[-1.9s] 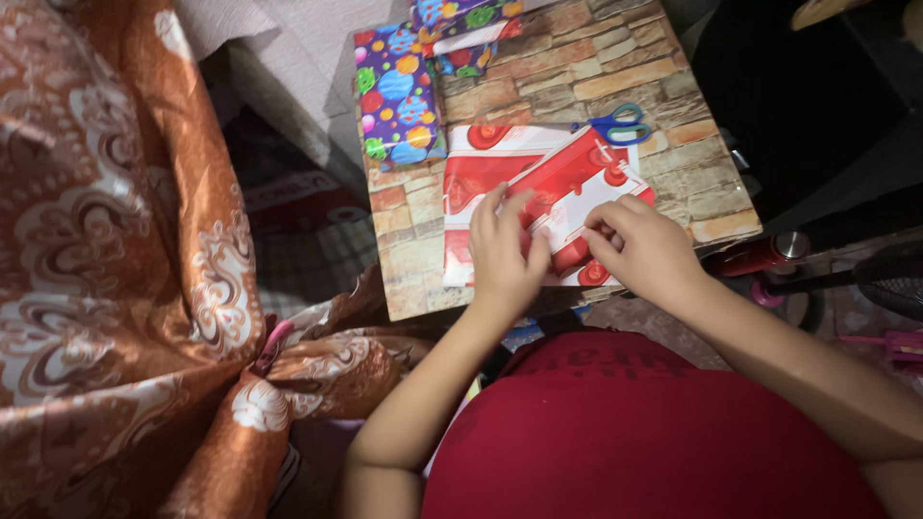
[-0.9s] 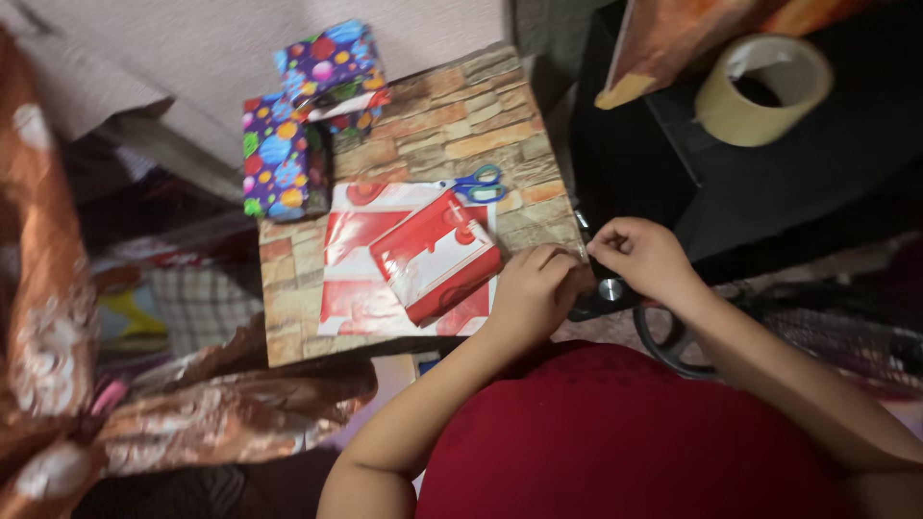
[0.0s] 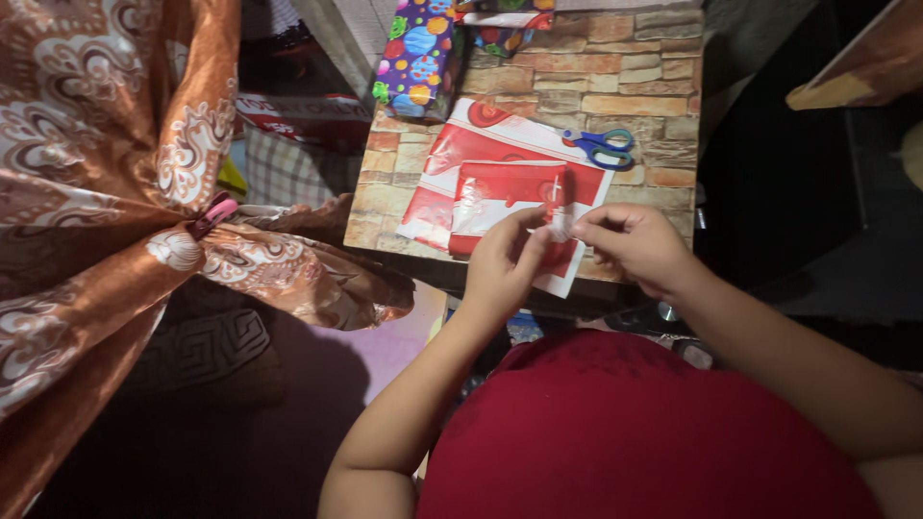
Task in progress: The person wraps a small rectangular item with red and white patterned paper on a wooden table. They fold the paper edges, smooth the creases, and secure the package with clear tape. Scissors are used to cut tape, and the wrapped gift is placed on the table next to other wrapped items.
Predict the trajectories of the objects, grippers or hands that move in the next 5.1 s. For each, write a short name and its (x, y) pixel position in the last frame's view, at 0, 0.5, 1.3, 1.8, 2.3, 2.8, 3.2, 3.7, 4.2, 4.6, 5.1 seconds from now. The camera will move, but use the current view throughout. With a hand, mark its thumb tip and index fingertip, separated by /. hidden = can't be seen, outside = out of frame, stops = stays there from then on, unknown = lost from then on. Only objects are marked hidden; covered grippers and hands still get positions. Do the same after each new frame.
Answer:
left hand: (543, 235)/(540, 219) (541, 226)/(526, 188) (546, 227)/(535, 183) (547, 221)/(544, 186) (542, 216)/(538, 189) (541, 249)/(536, 207) (544, 257)/(553, 203) (544, 257)/(553, 201) (536, 232)/(543, 197) (544, 229)/(526, 227) (540, 232)/(530, 227)
right hand: (583, 229)/(578, 233) (566, 219)/(569, 201) (563, 231)/(573, 242) (565, 236)/(574, 241) (564, 234)/(585, 246) (560, 226)/(565, 224) (555, 241)/(557, 228) (564, 262)/(553, 244) (573, 217)/(575, 218) (565, 223)/(565, 230) (562, 228)/(568, 231)

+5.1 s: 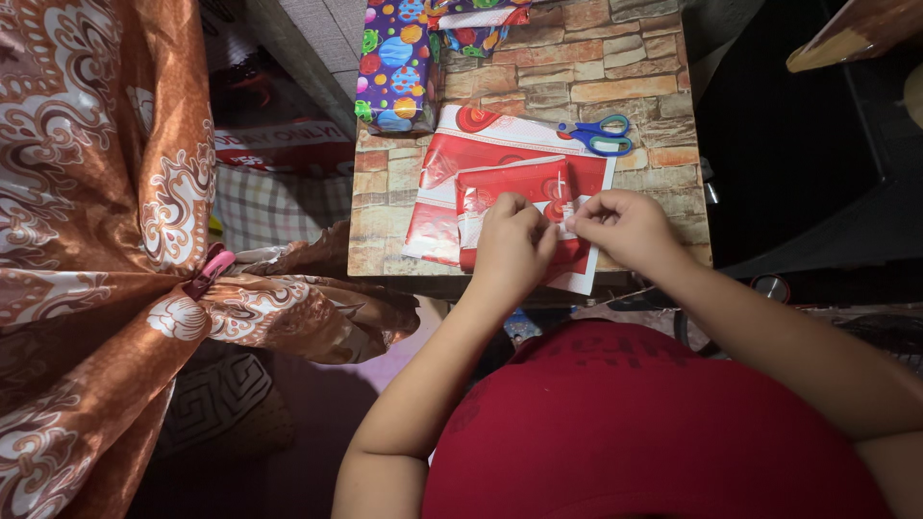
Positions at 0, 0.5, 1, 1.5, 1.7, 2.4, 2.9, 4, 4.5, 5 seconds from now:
red and white wrapped gift: (513, 211) (512, 211) (512, 214) (514, 213) (518, 209) (514, 212) (514, 212) (505, 204) (499, 181) (503, 174)
small piece of clear tape: hidden hidden hidden (731, 190) (731, 190) (731, 190) (699, 189) (557, 225) (496, 219) (491, 208)
left hand: (553, 232)/(542, 229) (554, 230)/(542, 227) (565, 237)/(564, 214) (588, 244)/(587, 219) (593, 241)/(593, 220) (648, 247)/(664, 216) (717, 249)/(719, 219) (500, 263)/(514, 241) (485, 233)/(464, 215) (494, 230)/(465, 193)
right hand: (571, 224)/(577, 226) (567, 224)/(584, 216) (593, 233)/(590, 220) (821, 401)/(801, 386) (896, 453)/(876, 440) (806, 262)/(781, 242) (695, 196)/(697, 202) (573, 230)/(570, 228) (517, 218)/(515, 214) (512, 209)/(513, 203)

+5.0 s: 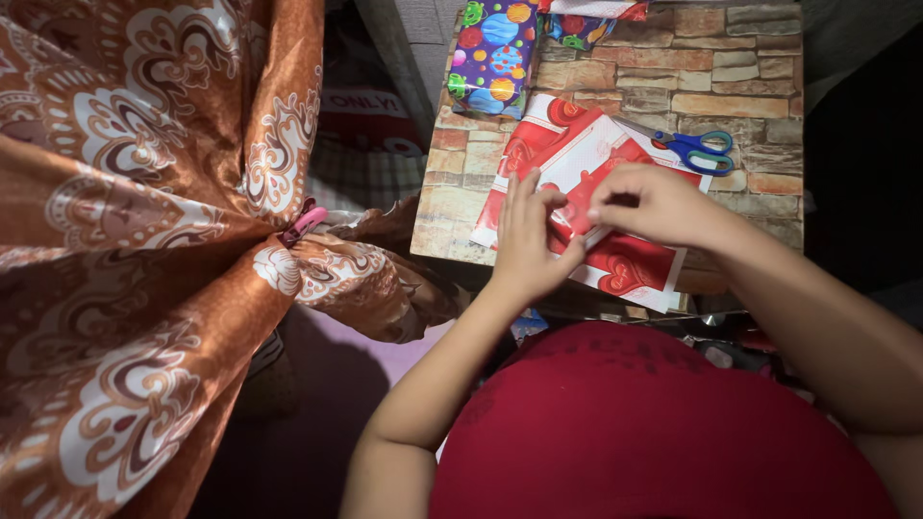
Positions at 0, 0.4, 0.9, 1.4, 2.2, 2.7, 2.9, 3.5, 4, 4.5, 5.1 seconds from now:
small piece of clear tape: (575, 215) (578, 229) (569, 234) (569, 226) (567, 230) (561, 220) (560, 223) (564, 216) (559, 220) (562, 230) (564, 227)
left hand: (578, 237)/(559, 196) (555, 245)/(558, 231) (564, 228)/(559, 219) (555, 217)/(560, 218) (558, 222)/(556, 214) (554, 215)/(554, 195) (541, 208)/(550, 181) (546, 213)/(550, 197) (570, 227)/(557, 204) (562, 233)/(555, 217) (576, 242)/(558, 205)
right hand: (598, 220)/(598, 214) (602, 240)/(602, 237) (582, 258)/(586, 248) (584, 238)/(586, 231) (578, 237)/(587, 230) (565, 263)/(575, 254) (577, 248)/(585, 237) (580, 231)/(586, 224) (577, 233)/(589, 228) (577, 234)/(603, 226) (580, 241)/(577, 222)

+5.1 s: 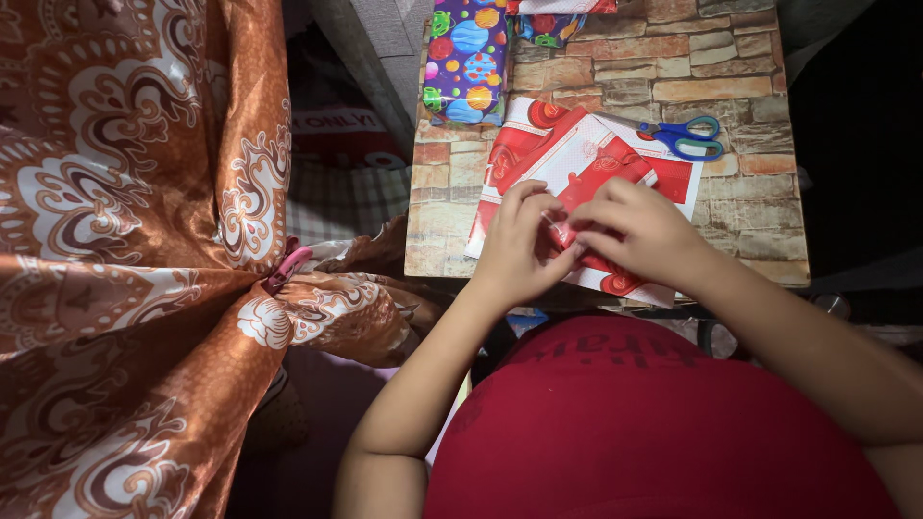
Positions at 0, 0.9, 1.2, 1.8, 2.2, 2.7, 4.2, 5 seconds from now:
red and white wrapped gift: (584, 183) (575, 193) (584, 206) (624, 206) (626, 222) (610, 221) (632, 224) (662, 218)
small piece of clear tape: hidden hidden hidden hidden hidden hidden (742, 184) (689, 194)
left hand: (579, 246)/(557, 210) (528, 217)/(512, 193) (554, 215)/(519, 167) (597, 224)/(578, 178) (602, 229)/(579, 182) (576, 204)/(557, 151) (684, 215)/(662, 153) (682, 232)/(665, 163)
right hand: (582, 244)/(577, 225) (603, 234)/(615, 198) (610, 234)/(650, 171) (672, 233)/(711, 165) (677, 244)/(699, 182) (651, 230)/(668, 158) (751, 187)/(747, 183) (710, 187)/(703, 189)

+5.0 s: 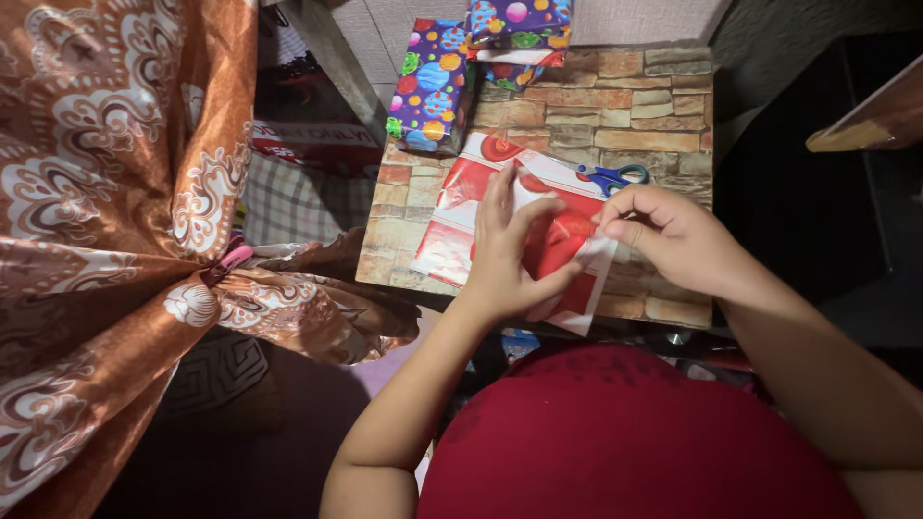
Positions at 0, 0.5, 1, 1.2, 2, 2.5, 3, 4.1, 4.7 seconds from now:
red and white wrapped gift: (555, 252) (545, 262) (546, 261) (546, 261) (544, 257) (548, 259) (543, 254) (507, 225) (537, 233)
small piece of clear tape: (591, 232) (569, 248) (566, 247) (566, 249) (563, 250) (559, 249) hidden hidden hidden
left hand: (576, 267)/(557, 203) (572, 276)/(556, 218) (572, 276)/(556, 220) (572, 276)/(556, 220) (570, 268)/(548, 214) (568, 267)/(549, 214) (568, 266)/(541, 210) (488, 248)/(471, 217) (468, 257)/(477, 231)
right hand: (608, 228)/(604, 229) (586, 255)/(585, 247) (584, 258)/(587, 243) (581, 262)/(586, 243) (577, 267)/(576, 245) (570, 266)/(572, 247) (580, 267)/(578, 227) (544, 247)/(558, 189) (561, 225)/(573, 199)

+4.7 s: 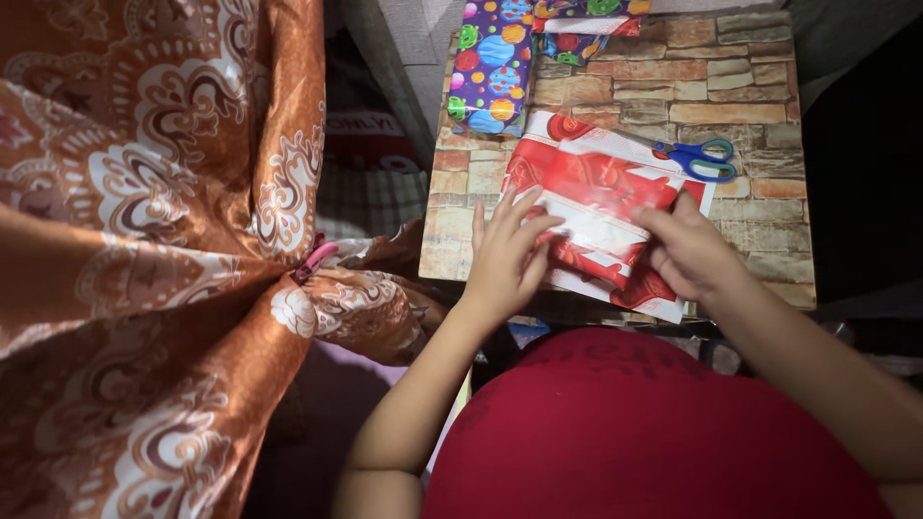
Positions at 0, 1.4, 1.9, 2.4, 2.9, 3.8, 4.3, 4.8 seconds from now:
red and white wrapped gift: (603, 219) (579, 201) stops
roll of clear tape: hidden outside outside (673, 268) (610, 260) (630, 263) (644, 252) (626, 271)
blue-handled scissors: (695, 159) (695, 159) (695, 159) (695, 159) (695, 159) (684, 167) (689, 174) (701, 177)
left hand: (548, 246)/(561, 218) outside outside (649, 221)/(649, 206) (626, 233)/(606, 195) (642, 214)/(643, 208) (645, 201)/(647, 194) (632, 187)/(646, 202)
right hand: (638, 210)/(643, 183) outside outside (666, 229)/(657, 219) (645, 176)/(630, 179) (712, 162)/(705, 142) (705, 196)/(724, 187) (740, 194)/(737, 176)

